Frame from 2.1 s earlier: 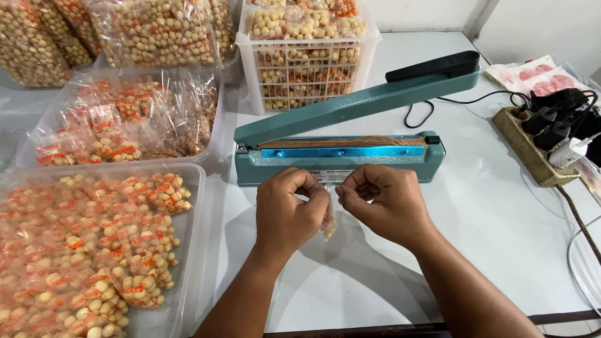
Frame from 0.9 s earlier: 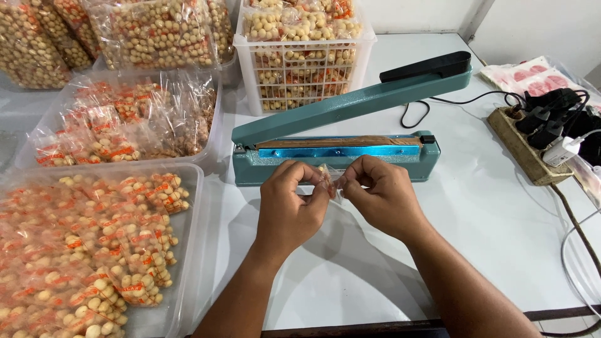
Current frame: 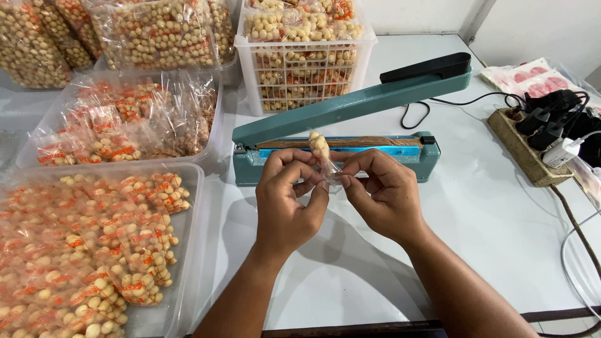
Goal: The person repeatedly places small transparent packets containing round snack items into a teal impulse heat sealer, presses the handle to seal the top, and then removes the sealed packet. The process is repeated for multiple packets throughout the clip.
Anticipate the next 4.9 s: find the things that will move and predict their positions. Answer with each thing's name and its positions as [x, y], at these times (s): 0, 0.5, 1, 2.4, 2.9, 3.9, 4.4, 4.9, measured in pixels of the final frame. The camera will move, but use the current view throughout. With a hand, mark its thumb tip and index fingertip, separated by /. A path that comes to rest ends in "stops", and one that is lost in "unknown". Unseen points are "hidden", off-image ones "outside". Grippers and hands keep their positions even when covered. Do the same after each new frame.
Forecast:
small clear snack packet: [321, 156] [324, 153] [326, 150] [326, 150] outside hidden hidden hidden
left hand: [329, 183]/[322, 185] [331, 186]/[326, 187] [327, 190]/[321, 190] [325, 171]/[313, 156] [297, 162]/[288, 147] [263, 227]/[256, 226] [256, 218]/[249, 221] [260, 218]/[252, 220]
right hand: [341, 177]/[345, 176] [336, 185]/[344, 177] [342, 185]/[347, 185] [331, 169]/[339, 161] outside [164, 176]/[157, 158] [165, 175]/[155, 155] [156, 185]/[150, 173]

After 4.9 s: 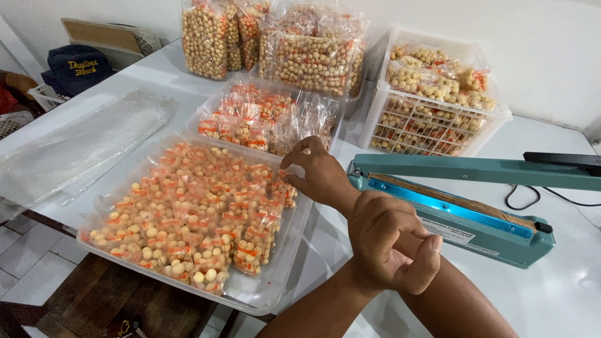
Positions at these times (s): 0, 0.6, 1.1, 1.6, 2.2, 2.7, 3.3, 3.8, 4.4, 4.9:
small clear snack packet: [247, 256] [248, 255] [312, 191] [435, 222] [433, 208] [420, 210] stops
left hand: [432, 236]/[419, 235] [458, 317]/[455, 296] [414, 245]/[403, 225] [458, 230]/[447, 208] [455, 223]/[444, 202] [441, 225]/[427, 200] [437, 235]/[428, 206] [433, 239]/[426, 205] stops
right hand: [286, 177]/[285, 167] [257, 249]/[256, 234] [339, 173]/[338, 167] [466, 208]/[473, 194] [442, 234]/[451, 204] [429, 235]/[438, 208] [431, 233]/[432, 214] [428, 236]/[432, 214] [434, 229]/[439, 212] [432, 241]/[441, 214]

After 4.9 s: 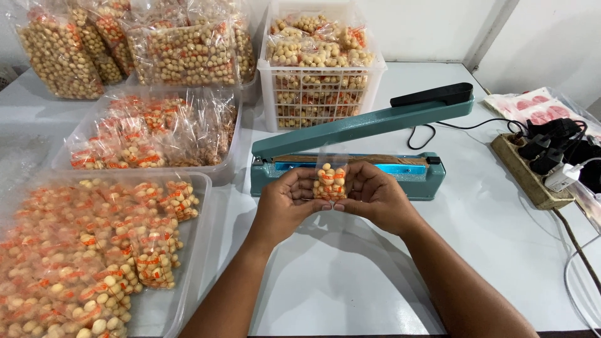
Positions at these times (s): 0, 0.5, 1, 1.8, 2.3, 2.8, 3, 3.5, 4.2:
small clear snack packet: [330, 179] [326, 186] [329, 191] [329, 192] [332, 196] [330, 196] [330, 194] [333, 189] [326, 181]
left hand: [331, 205]/[322, 172] [331, 195]/[325, 175] [336, 194]/[333, 176] [321, 184]/[321, 181] [314, 179]/[318, 180] [312, 178]/[318, 182] [311, 177]/[317, 180] [344, 196]/[332, 188] [333, 177]/[324, 177]
right hand: [336, 207]/[338, 179] [336, 206]/[338, 175] [341, 190]/[343, 182] [344, 189]/[349, 184] [350, 179]/[350, 181] [350, 175]/[349, 181] [349, 174]/[348, 180] [350, 168]/[348, 175] [371, 158]/[377, 157]

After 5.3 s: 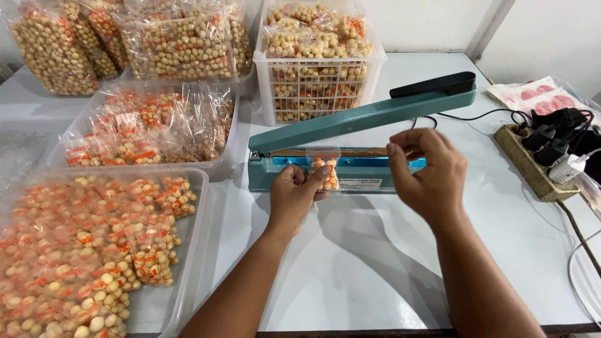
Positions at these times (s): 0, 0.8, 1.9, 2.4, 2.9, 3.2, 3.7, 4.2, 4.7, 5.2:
teal heat sealer arm with black handle: [365, 115] [364, 117] [355, 134] [354, 138] [353, 140] stops
right hand: [391, 144]/[397, 143] [388, 74]/[403, 72] [392, 111]/[408, 86] [393, 119]/[407, 95] [392, 125]/[407, 101] [392, 127]/[406, 106] stops

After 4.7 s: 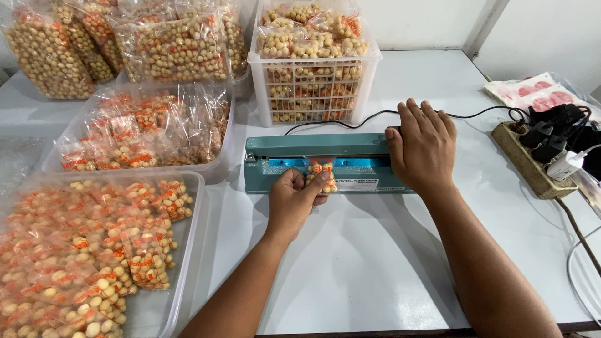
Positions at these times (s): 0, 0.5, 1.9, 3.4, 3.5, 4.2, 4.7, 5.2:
teal heat sealer arm with black handle: [347, 145] [348, 145] [347, 145] [350, 139] [351, 137] [355, 122] [357, 118] [360, 117]
right hand: [390, 126]/[399, 107] [390, 127]/[400, 107] [390, 127]/[399, 109] [391, 117]/[400, 103] [390, 113]/[398, 100] [385, 92]/[395, 75] [386, 94]/[404, 63] [339, 173]/[340, 177]

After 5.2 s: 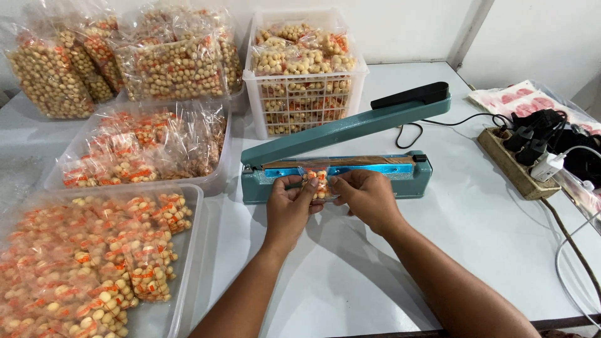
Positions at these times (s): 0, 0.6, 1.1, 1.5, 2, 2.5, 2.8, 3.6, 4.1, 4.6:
small clear snack packet: [316, 182] [314, 178] [313, 179] [315, 179] [321, 187] [322, 193] [319, 193] [320, 187] [325, 190] [324, 191]
left hand: [317, 176]/[302, 179] [312, 173]/[305, 177] [310, 175]/[303, 175] [314, 180]/[302, 176] [324, 200]/[315, 183] [317, 196]/[316, 185] [322, 196]/[318, 184] [328, 203]/[317, 186] [333, 209]/[320, 190] [328, 203]/[318, 193]
right hand: [331, 180]/[332, 184] [321, 173]/[324, 177] [316, 176]/[321, 176] [317, 182]/[323, 179] [326, 195]/[329, 186] [328, 194]/[328, 184] [327, 197]/[326, 184] [327, 206]/[331, 187] [330, 209]/[324, 188] [332, 205]/[327, 190]

